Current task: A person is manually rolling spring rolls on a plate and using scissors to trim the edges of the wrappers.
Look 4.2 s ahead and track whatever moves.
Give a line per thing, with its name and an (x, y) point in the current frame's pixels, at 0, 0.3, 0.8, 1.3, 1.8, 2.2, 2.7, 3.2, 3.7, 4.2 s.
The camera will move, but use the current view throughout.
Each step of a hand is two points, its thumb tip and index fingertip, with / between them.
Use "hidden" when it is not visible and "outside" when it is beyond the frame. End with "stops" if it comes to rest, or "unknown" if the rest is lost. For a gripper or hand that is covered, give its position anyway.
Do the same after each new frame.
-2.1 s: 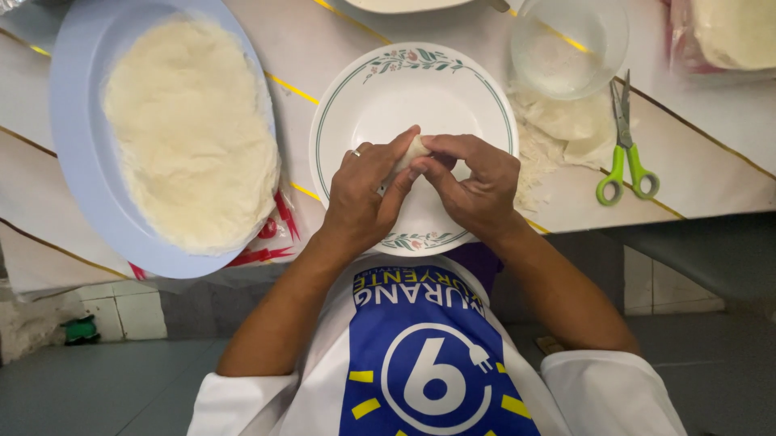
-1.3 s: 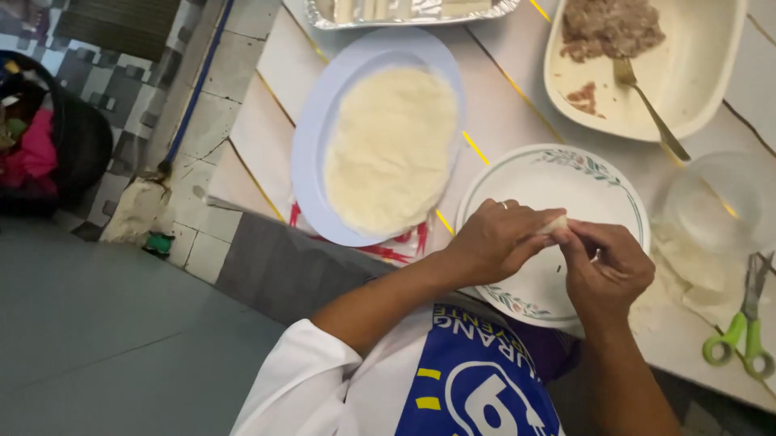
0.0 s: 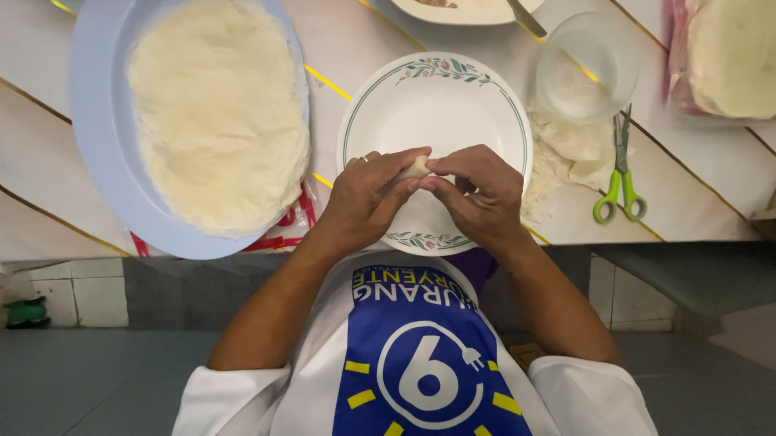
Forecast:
rolled spring roll: (409, 171) (412, 171) (420, 166) (425, 166) (426, 175) (431, 159) (398, 136) (407, 138) (420, 140) (415, 137)
left hand: (416, 179)/(429, 152) (418, 180)/(430, 154) (429, 175)/(437, 149) (432, 175)/(441, 147) (428, 182)/(436, 136) (436, 177)/(439, 132) (399, 124)/(399, 115) (401, 128)/(401, 122) (404, 135)/(402, 126) (410, 137)/(400, 120)
right hand: (424, 174)/(427, 162) (427, 170)/(427, 165) (435, 167)/(436, 158) (435, 173)/(448, 158) (433, 182)/(434, 155) (444, 158)/(449, 133) (436, 184)/(451, 145) (449, 176)/(459, 164) (448, 167)/(459, 155) (453, 161)/(462, 152)

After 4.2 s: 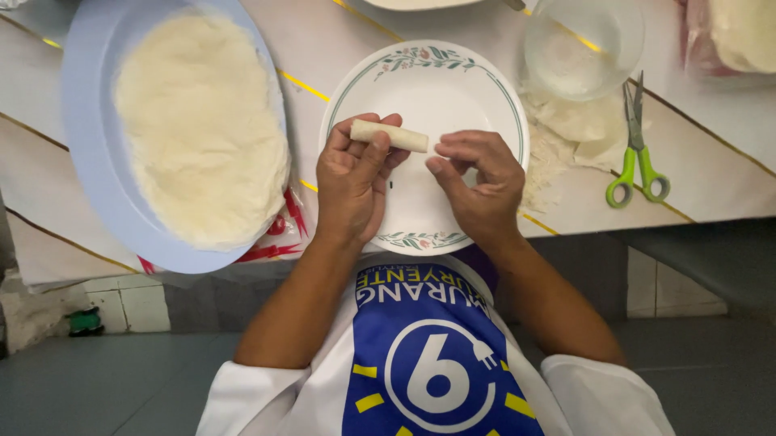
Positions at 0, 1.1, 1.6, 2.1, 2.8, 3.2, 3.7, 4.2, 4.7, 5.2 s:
rolled spring roll: (389, 136) (389, 157) (395, 164) (395, 167) (393, 169) (394, 167) (390, 169) (386, 174) (386, 178) (388, 170)
left hand: (382, 136)/(373, 119) (402, 163)/(395, 138) (410, 173)/(414, 150) (405, 175)/(414, 152) (404, 178)/(411, 155) (401, 177)/(408, 155) (394, 176)/(404, 150) (395, 184)/(396, 156) stops
right hand: (428, 157)/(436, 148) (398, 155)/(398, 148) (410, 165)/(410, 158) (407, 169)/(410, 157) (411, 170)/(411, 162) (408, 169)/(410, 164) (407, 174)/(409, 162) (402, 172)/(409, 163) (398, 182)/(403, 170) (398, 173)/(405, 168)

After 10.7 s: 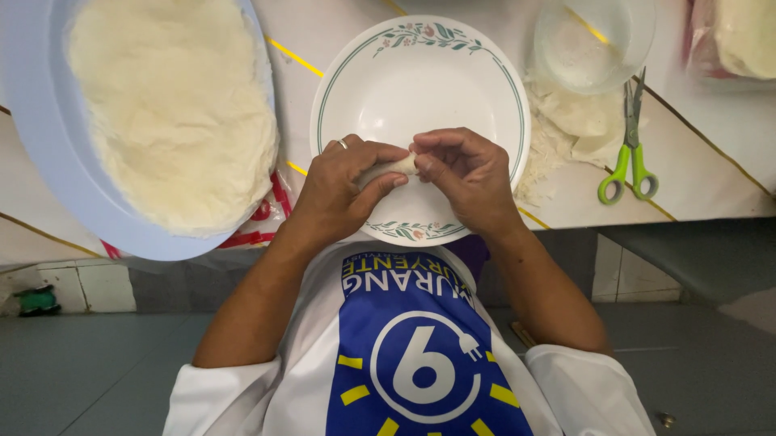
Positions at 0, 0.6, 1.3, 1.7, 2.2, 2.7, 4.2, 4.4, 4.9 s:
rolled spring roll: (394, 167) (396, 165) (404, 167) (416, 168) (420, 167) (409, 164) (439, 198) (434, 168) (428, 145)
left hand: (401, 176)/(406, 154) (402, 172)/(409, 152) (410, 175)/(414, 155) (422, 178)/(427, 158) (421, 176)/(429, 156) (417, 174)/(422, 153) (446, 208)/(451, 191) (444, 161)/(444, 147) (425, 130)/(420, 125)
right hand: (418, 159)/(417, 140) (422, 161)/(421, 137) (439, 175)/(446, 154) (438, 175)/(441, 160) (437, 175)/(439, 163) (432, 182)/(444, 167) (472, 192)/(470, 169) (495, 201)/(498, 175) (456, 199)/(474, 173)

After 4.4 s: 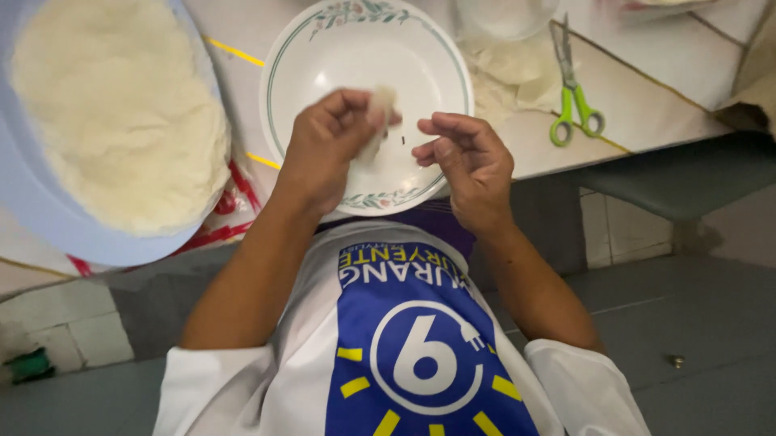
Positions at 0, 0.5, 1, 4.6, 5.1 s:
rolled spring roll: (376, 121) (368, 102) (357, 93) hidden hidden
left hand: (383, 112)/(382, 101) (360, 85)/(357, 85) (346, 82)/(341, 76) outside outside
right hand: (438, 141)/(437, 117) (401, 146)/(412, 116) (390, 135)/(400, 112) (424, 121)/(443, 100) (426, 126)/(446, 104)

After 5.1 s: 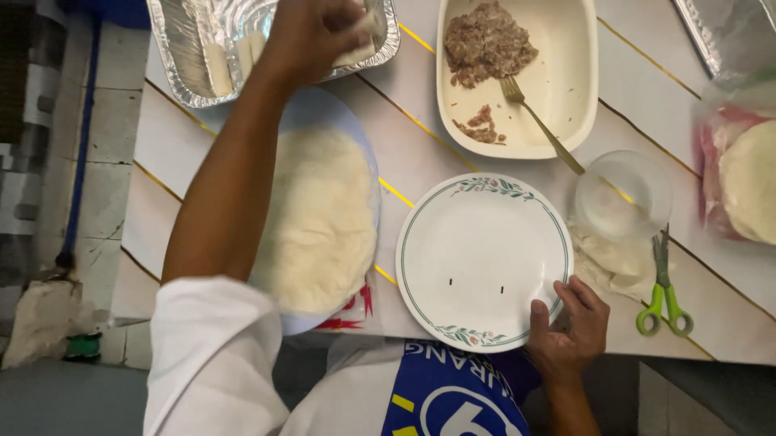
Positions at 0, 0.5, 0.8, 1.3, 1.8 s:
rolled spring roll: (361, 24) (443, 236) (483, 298) (482, 305) (477, 307)
left hand: (367, 37)/(362, 21) (448, 251)/(452, 227) (487, 311)/(492, 286) (486, 317)/(490, 293) (480, 316)/(488, 296)
right hand: (538, 300)/(558, 286) (543, 318)/(564, 296) (509, 330)/(523, 309) (497, 320)/(499, 309) (489, 318)/(495, 309)

